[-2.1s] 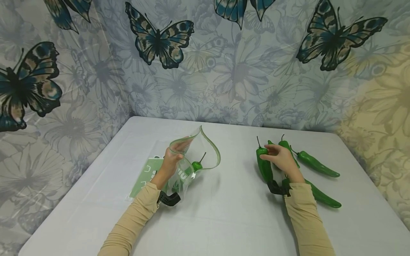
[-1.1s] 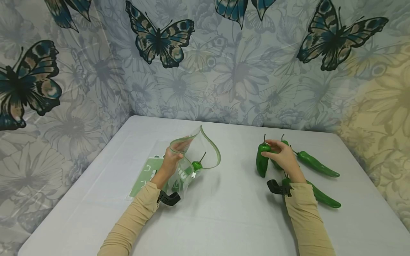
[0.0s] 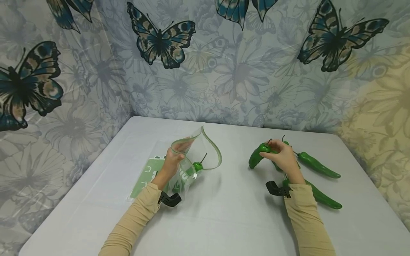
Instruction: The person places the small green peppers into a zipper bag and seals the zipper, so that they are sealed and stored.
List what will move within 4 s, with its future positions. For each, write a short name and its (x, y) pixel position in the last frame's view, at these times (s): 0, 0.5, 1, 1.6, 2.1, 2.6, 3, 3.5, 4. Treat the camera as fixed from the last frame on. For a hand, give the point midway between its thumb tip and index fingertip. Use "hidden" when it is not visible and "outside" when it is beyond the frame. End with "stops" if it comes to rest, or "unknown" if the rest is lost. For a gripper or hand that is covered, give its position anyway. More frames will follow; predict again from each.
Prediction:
green pepper: (258, 155) (255, 152) (254, 150) (251, 149) (249, 148) (247, 147) (244, 148) (236, 151) (232, 152)
right hand: (270, 150) (268, 147) (268, 145) (269, 143) (269, 141) (269, 141) (267, 142) (258, 145) (254, 147)

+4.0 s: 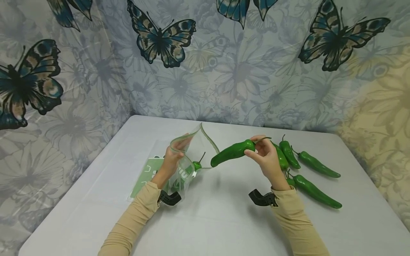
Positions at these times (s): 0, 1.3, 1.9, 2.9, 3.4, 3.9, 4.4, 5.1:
green pepper: (233, 151) (215, 157) (208, 158) (200, 165) (200, 166) (199, 168) (198, 168) (194, 171)
right hand: (254, 146) (233, 150) (224, 151) (216, 158) stops

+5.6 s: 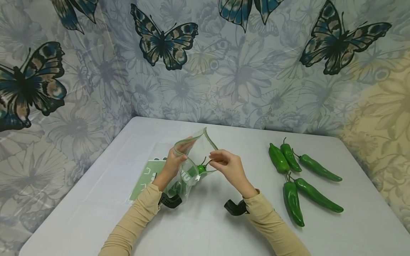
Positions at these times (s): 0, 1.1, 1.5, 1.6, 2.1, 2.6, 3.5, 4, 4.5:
green pepper: (194, 174) (188, 176) stops
right hand: (215, 159) (212, 160) (212, 158) (212, 158) (211, 159) (211, 159) (223, 155) (249, 153) (272, 151)

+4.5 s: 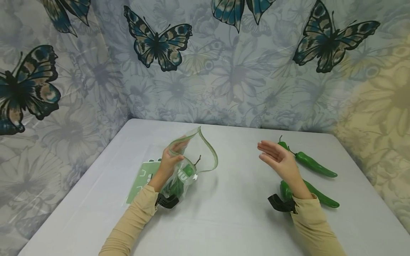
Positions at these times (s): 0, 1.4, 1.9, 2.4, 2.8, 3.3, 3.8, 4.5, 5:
green pepper: (286, 193) (286, 193) (286, 193) (286, 193) (293, 202) (292, 202) (291, 202) (292, 202) (288, 194)
right hand: (268, 149) (285, 162) (289, 171) (292, 174) (288, 178) (287, 181) (288, 185) (288, 186) (292, 175)

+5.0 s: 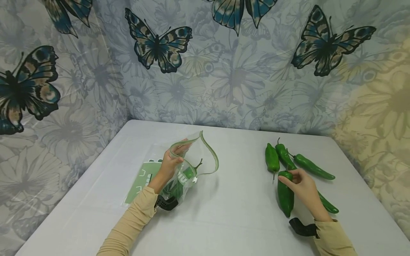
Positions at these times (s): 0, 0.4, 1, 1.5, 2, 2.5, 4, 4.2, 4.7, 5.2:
green pepper: (286, 193) (281, 190) (270, 181) (263, 174) (259, 167) (250, 166) (225, 151) (221, 149) (211, 149) (203, 155)
right hand: (290, 177) (289, 177) (281, 171) (273, 172) (270, 169) (266, 164) (243, 149) (239, 146) (229, 148) (221, 153)

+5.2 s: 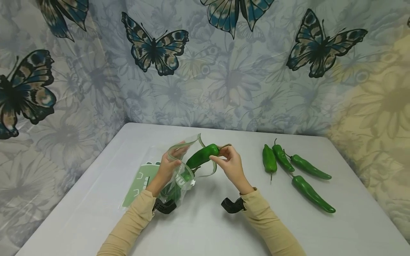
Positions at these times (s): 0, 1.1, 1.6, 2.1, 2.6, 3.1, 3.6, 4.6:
green pepper: (201, 156) (196, 164) (195, 165) (195, 165) (193, 166) (192, 167) (190, 169) (187, 172)
right hand: (219, 154) (212, 163) (212, 163) (211, 162) (209, 162) (209, 162) stops

